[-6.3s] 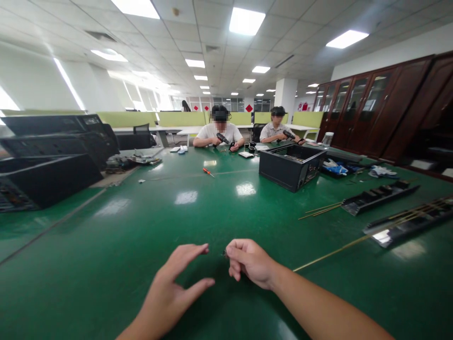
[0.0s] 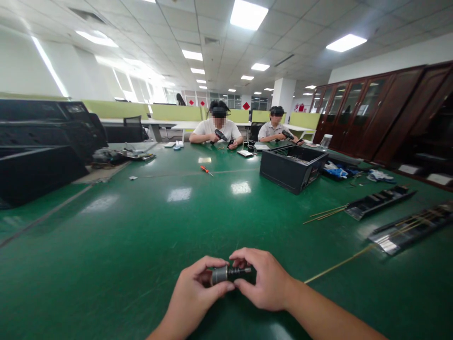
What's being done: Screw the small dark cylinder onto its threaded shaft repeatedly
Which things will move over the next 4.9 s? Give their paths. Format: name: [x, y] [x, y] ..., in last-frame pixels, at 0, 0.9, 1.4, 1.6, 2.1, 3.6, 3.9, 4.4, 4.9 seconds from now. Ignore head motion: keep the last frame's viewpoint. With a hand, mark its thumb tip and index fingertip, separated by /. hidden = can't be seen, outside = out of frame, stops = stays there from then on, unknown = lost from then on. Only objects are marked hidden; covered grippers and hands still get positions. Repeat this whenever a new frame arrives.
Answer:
left hand: [234, 285]/[228, 268] [230, 281]/[229, 269] [229, 281]/[230, 269] [229, 281]/[230, 269] [229, 281]/[231, 268] [226, 278]/[226, 266] [225, 277]/[226, 265] stops
right hand: [239, 285]/[230, 264] [236, 279]/[232, 267] [236, 279]/[234, 275] [237, 279]/[235, 274] [239, 279]/[237, 276] [240, 275]/[239, 271] [241, 274]/[239, 269] [244, 269]/[243, 267] [246, 267]/[245, 264]

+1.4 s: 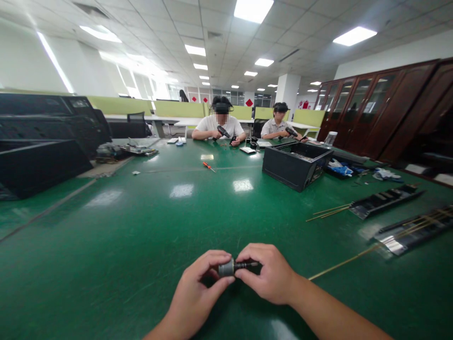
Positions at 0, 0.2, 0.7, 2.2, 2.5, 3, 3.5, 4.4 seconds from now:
left hand: [230, 275]/[231, 264] [230, 276]/[231, 264] [230, 276]/[231, 263] [227, 272]/[227, 261] [226, 272]/[227, 260] [225, 271]/[225, 258] stops
right hand: [237, 274]/[235, 270] [238, 274]/[236, 269] [240, 274]/[238, 271] [241, 270]/[240, 266] [242, 269]/[240, 264] [245, 264]/[244, 262] [248, 262]/[246, 260] [252, 261]/[251, 257]

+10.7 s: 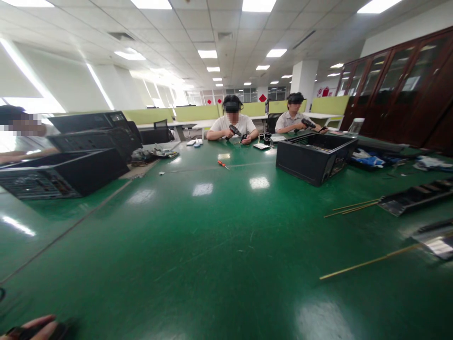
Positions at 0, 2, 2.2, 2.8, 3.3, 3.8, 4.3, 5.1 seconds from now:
small gray motor with threaded shaft and dark cylinder: hidden hidden [174, 265] [236, 261] [239, 265] stops

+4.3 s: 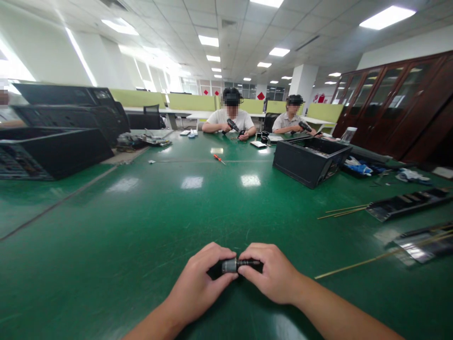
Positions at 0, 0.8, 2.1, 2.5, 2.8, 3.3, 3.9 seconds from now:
small gray motor with threaded shaft and dark cylinder: [235, 265] [234, 263] [231, 260] [230, 259] [230, 259] [228, 262] [226, 262]
left hand: [236, 271]/[238, 260] [231, 269]/[235, 258] [228, 266]/[231, 254] [227, 265]/[230, 252] [226, 264]/[229, 252] [224, 269]/[227, 256] [222, 269]/[224, 255]
right hand: [241, 270]/[237, 269] [242, 269]/[239, 269] [244, 263]/[241, 264] [244, 263]/[242, 263] [244, 260]/[243, 261] [247, 265]/[246, 266] [250, 263]/[247, 264]

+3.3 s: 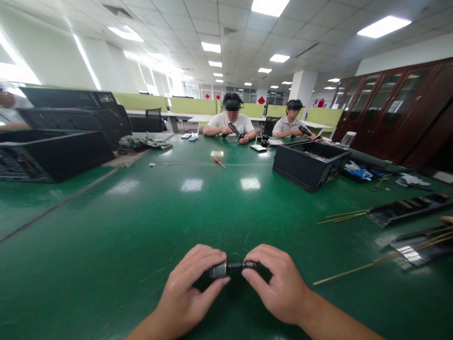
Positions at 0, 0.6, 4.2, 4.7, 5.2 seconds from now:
right hand: [246, 271]/[245, 273] [249, 269]/[247, 271] outside/[212, 326] outside/[211, 326] [241, 275]/[236, 247]

